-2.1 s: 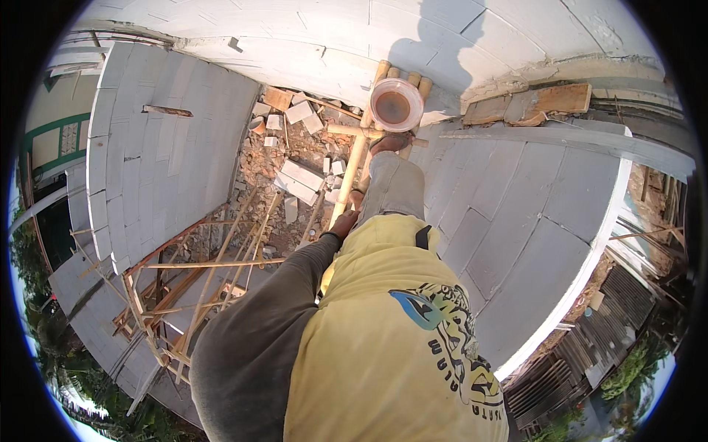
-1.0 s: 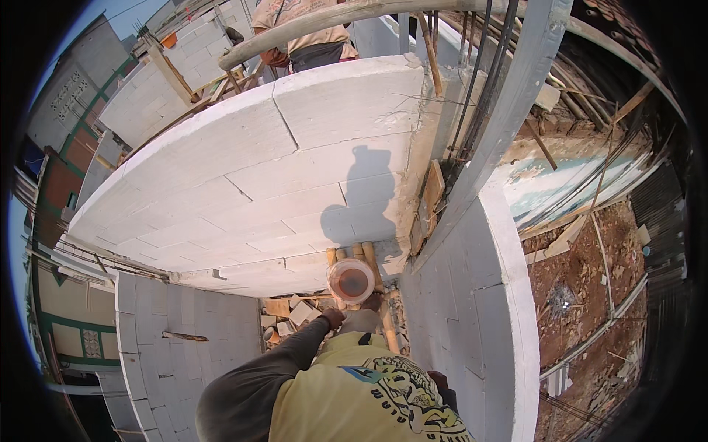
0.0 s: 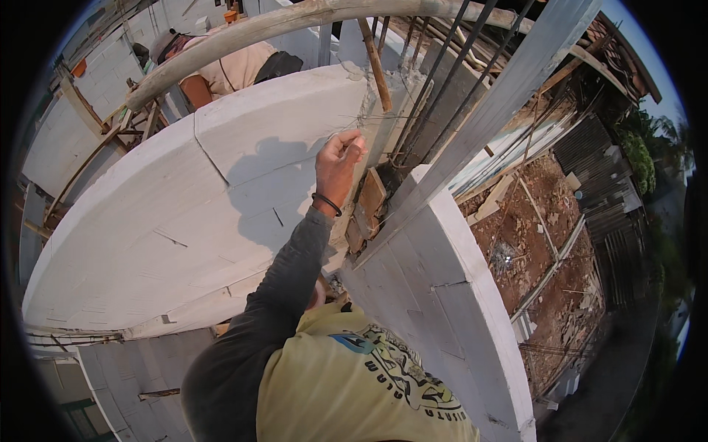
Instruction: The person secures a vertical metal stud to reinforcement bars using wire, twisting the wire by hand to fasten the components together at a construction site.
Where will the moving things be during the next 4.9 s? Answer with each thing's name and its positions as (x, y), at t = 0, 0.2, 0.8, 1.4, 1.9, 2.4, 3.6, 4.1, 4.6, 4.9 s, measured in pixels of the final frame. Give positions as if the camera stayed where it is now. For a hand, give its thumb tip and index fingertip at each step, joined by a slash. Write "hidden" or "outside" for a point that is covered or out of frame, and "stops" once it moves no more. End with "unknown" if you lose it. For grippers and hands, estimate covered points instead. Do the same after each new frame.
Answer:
thin metal tie wire: hidden hidden hidden hidden hidden hidden (401, 424) (401, 424) (402, 417) (418, 380)
left hand: (359, 140)/(359, 134) (368, 124)/(369, 117) (370, 125)/(369, 113) (380, 135)/(384, 129) (386, 165)/(387, 152) (407, 176)/(412, 161) (409, 354)/(416, 347) (342, 320)/(342, 304) (334, 313)/(335, 293) (372, 340)/(363, 317)
right hand: (407, 362)/(409, 361) (408, 369)/(409, 369) (402, 366)/(403, 366) (396, 356)/(397, 356) (388, 342)/(389, 342) (383, 345)/(384, 343) (327, 400)/(327, 400) (366, 405)/(364, 405) (386, 409)/(384, 408) (406, 386)/(401, 383)

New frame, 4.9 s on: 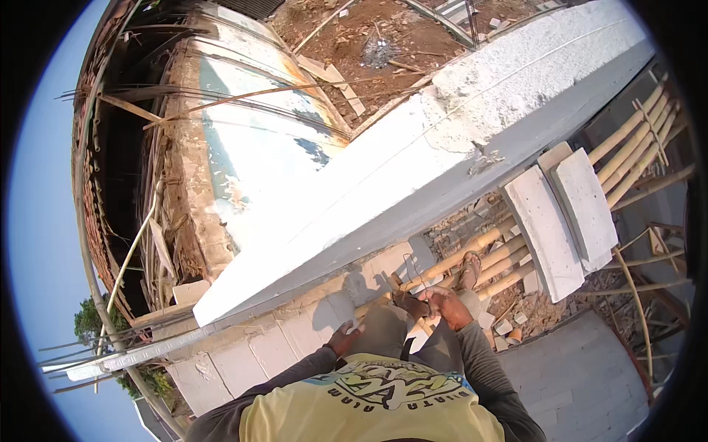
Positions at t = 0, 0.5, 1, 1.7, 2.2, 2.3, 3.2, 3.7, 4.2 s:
thin metal tie wire: (418, 285) (298, 343) (173, 376) (147, 365) (156, 358) (158, 358) (211, 377) (227, 389) (197, 377)
left hand: (362, 328)/(352, 319) (303, 349)/(315, 339) (212, 405)/(216, 400) (170, 387)/(172, 386) (165, 369)/(166, 368) (164, 369)/(165, 368) (236, 398)/(240, 388) (265, 396)/(270, 387) (223, 383)/(231, 372)
right hand: (434, 293)/(429, 297) (315, 341)/(323, 347) (150, 348)/(156, 344) (126, 338)/(130, 337) (151, 353)/(155, 350) (154, 349)/(158, 346) (189, 352)/(194, 352) (173, 370)/(180, 366) (186, 390)/(183, 374)

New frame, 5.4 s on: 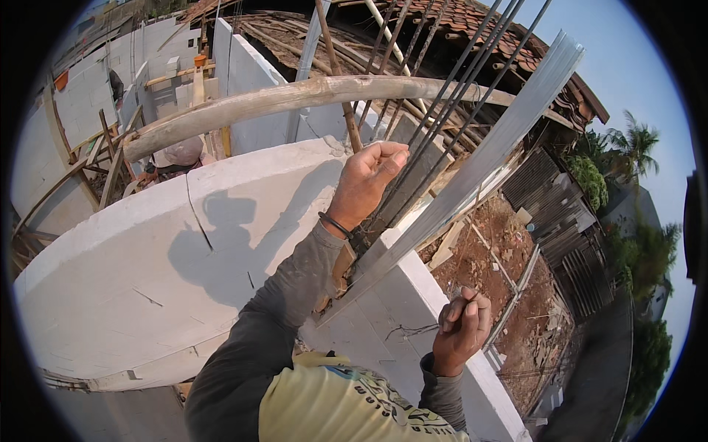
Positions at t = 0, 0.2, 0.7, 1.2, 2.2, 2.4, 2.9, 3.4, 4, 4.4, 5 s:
thin metal tie wire: (426, 320) (427, 239) (402, 180) (372, 150) (356, 137) (353, 146) (368, 151) (366, 157) (423, 231) (430, 190) (471, 142)
left hand: (400, 159)/(404, 150) (397, 178)/(424, 183) (354, 128)/(354, 130) (349, 108)/(345, 100) (347, 113)/(340, 107) (357, 122)/(356, 113) (364, 113)/(354, 108) (366, 105)/(355, 99) (422, 175)/(432, 180) (413, 160)/(422, 164) (414, 89)/(422, 90)
right hand: (475, 301)/(462, 291) (441, 271)/(429, 262) (410, 211)/(410, 196) (400, 174)/(406, 161) (374, 151)/(375, 139) (363, 154)/(362, 141) (383, 168)/(376, 160) (384, 172)/(379, 163) (431, 215)/(418, 189) (473, 214)/(457, 185) (515, 214)/(509, 193)

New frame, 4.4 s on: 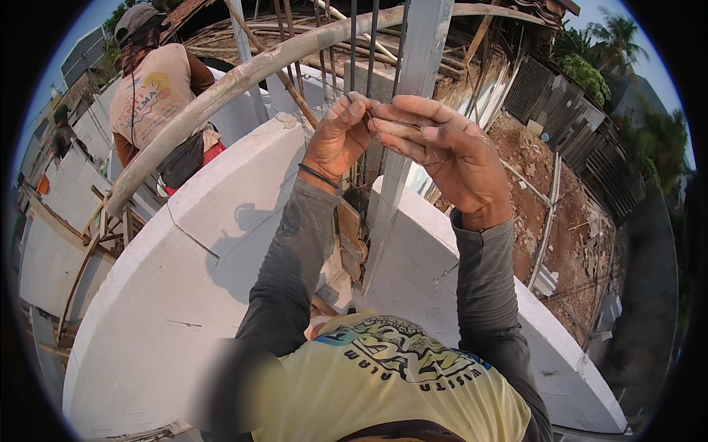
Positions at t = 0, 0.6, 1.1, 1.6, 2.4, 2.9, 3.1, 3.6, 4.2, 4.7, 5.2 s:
thin metal tie wire: (376, 119) (394, 52) (414, 50) (435, 78) (443, 109) (437, 112) (431, 108) (388, 87) (386, 48) (405, 96) (412, 96)
left hand: (349, 97)/(364, 97) (312, 31)/(324, 28) (396, 41)/(397, 44) (395, 63)/(407, 74) (425, 109)/(406, 97) (420, 106)/(398, 92) (426, 108)/(400, 90) (423, 101)/(404, 93) (402, 89)/(410, 96) (387, 86)/(395, 91) (391, 82)/(403, 86)
right hand: (429, 127)/(399, 102) (484, 110)/(469, 90) (464, 64)/(469, 36) (460, 92)/(457, 92) (468, 116)/(471, 114) (458, 125)/(461, 121) (447, 119)/(450, 115) (395, 79)/(394, 78) (372, 1)/outside (427, 55)/(419, 43) (451, 48)/(430, 47)

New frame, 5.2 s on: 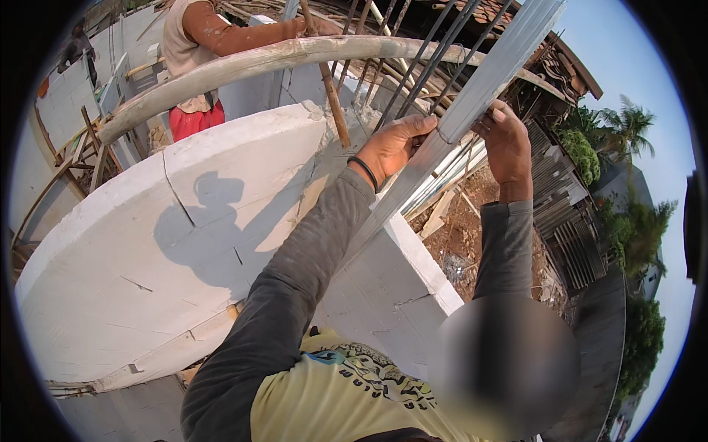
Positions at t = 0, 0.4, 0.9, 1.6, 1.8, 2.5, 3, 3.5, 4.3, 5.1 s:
thin metal tie wire: (445, 136) (443, 137) (443, 137) (444, 134) (444, 134) (444, 134) (448, 138) (446, 137) (440, 140) (428, 140)
left hand: (432, 117)/(438, 123) (430, 121)/(438, 125) (432, 124)/(435, 131) (425, 125)/(429, 126) (426, 123)/(427, 124) (426, 126)/(427, 122) (420, 125)/(427, 111) (420, 133)/(426, 124) (414, 127)/(421, 121) (406, 124)/(416, 114)
right hand: (497, 109)/(477, 99) (442, 105)/(429, 101) (433, 114)/(437, 116) (438, 118)/(442, 121) (436, 116)/(442, 119) (436, 116)/(437, 120) (441, 117)/(431, 118) (439, 119)/(430, 119) (436, 117)/(435, 124) (445, 99)/(429, 100)

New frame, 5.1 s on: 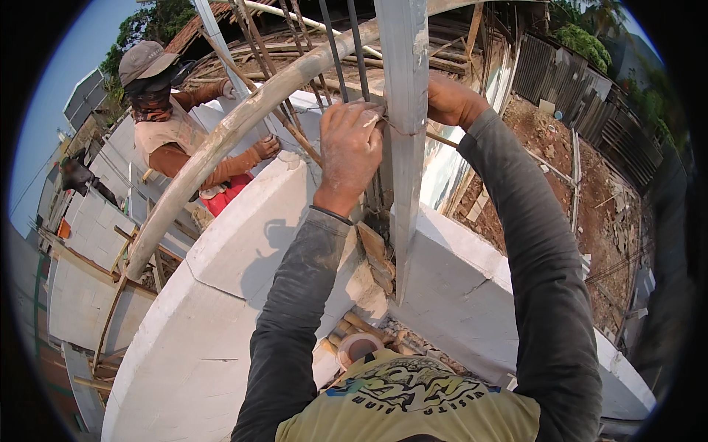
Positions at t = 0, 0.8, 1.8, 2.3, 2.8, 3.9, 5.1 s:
thin metal tie wire: (404, 131) (406, 129) (417, 117) (419, 122) (417, 111) (389, 95) (408, 105)
left hand: (372, 129)/(375, 114) (372, 121)/(378, 112) (373, 120)/(379, 111) (376, 120)/(380, 108) (388, 123)/(394, 114) (379, 100)/(383, 97) (376, 120)/(377, 108)
right hand: (396, 80)/(384, 89) (436, 105)/(433, 123) (464, 121)/(457, 119) (469, 123)/(456, 108) (456, 107)/(448, 102) (420, 74)/(417, 75) (445, 88)/(437, 89)

